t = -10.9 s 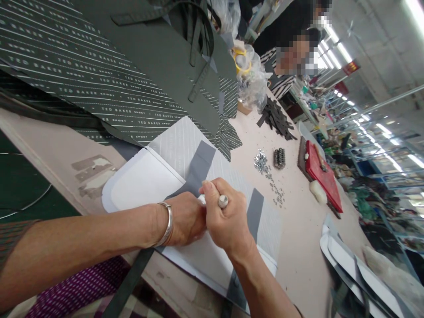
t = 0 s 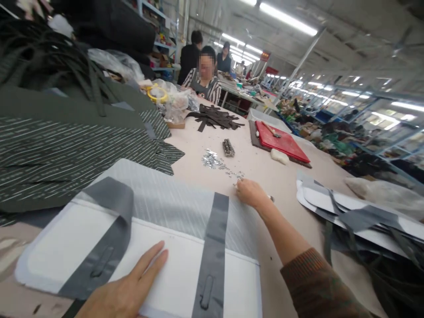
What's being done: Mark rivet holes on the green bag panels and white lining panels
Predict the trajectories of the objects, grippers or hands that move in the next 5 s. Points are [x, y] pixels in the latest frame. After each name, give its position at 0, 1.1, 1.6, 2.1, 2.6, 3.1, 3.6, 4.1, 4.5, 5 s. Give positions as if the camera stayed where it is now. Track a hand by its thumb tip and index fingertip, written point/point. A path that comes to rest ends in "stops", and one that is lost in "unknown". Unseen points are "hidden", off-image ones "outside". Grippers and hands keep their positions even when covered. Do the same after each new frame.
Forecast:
white-handled hand tool: [271, 198] [271, 198] [271, 198] [233, 204] [213, 234] [213, 237] [220, 238] [224, 239] [223, 242] [213, 243]
small metal washer: [237, 185] [173, 236] [170, 234] [170, 239] stops
left hand: [131, 306]/[165, 255] [140, 312]/[168, 267] [143, 309]/[168, 267] unknown
right hand: [235, 193]/[237, 189] [175, 233]/[175, 239] [176, 234]/[177, 234] [186, 211]/[183, 211] [230, 201]/[222, 201] [223, 201]/[218, 205] [225, 204]/[221, 206] [222, 203]/[218, 207] [220, 202]/[212, 206] [210, 210]/[197, 211]

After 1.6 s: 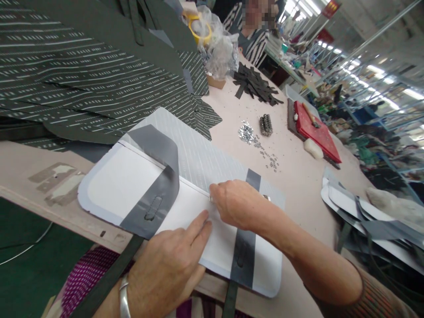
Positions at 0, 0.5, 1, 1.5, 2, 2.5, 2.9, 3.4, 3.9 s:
white-handled hand tool: [266, 197] [266, 186] [239, 205] [231, 204] [234, 205] [236, 206] [234, 207] [231, 206] [237, 200]
right hand: [219, 200]/[217, 200] [248, 182]/[240, 181] [290, 183]/[284, 182] [271, 181]/[265, 183] [269, 184]/[267, 185] [269, 183]/[265, 185] [277, 182]/[269, 183] [283, 189]/[269, 186] [232, 177]/[215, 182]

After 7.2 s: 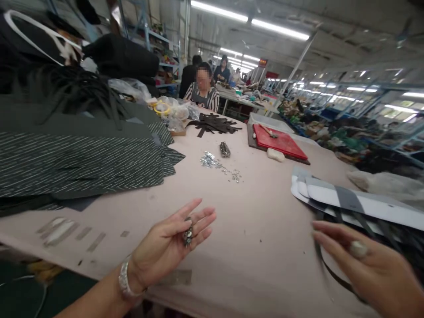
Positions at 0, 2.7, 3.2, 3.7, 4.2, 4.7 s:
green bag panel with white lining: [76, 141] [75, 153] [47, 145] [127, 229] [155, 247] [153, 226]
white-handled hand tool: hidden hidden hidden [258, 256] [208, 244] [205, 246]
left hand: [194, 221]/[201, 200] [84, 126]/[80, 119] [79, 102]/[73, 103] [176, 185]/[169, 185] [184, 220]/[182, 213] [186, 228]/[189, 235]

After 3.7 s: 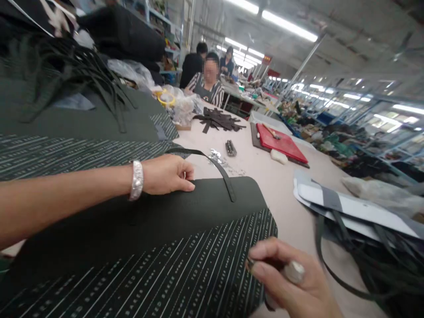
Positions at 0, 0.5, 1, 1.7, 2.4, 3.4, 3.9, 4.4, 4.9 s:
green bag panel with white lining: [152, 243] [175, 258] [178, 237] [179, 235] [182, 236] hidden hidden [148, 213] [148, 213]
white-handled hand tool: [293, 272] [221, 249] [218, 251] [217, 253] [215, 254] [263, 250] [253, 249] [238, 247] [166, 262]
left hand: [194, 188]/[186, 188] [194, 222]/[192, 215] [200, 233]/[202, 239] [206, 233]/[205, 242] [205, 230]/[203, 238] unknown
right hand: [251, 263]/[249, 266] [208, 254]/[206, 256] [206, 256]/[202, 257] [205, 255]/[212, 254] [205, 258]/[207, 260] [249, 248]/[248, 244] unknown

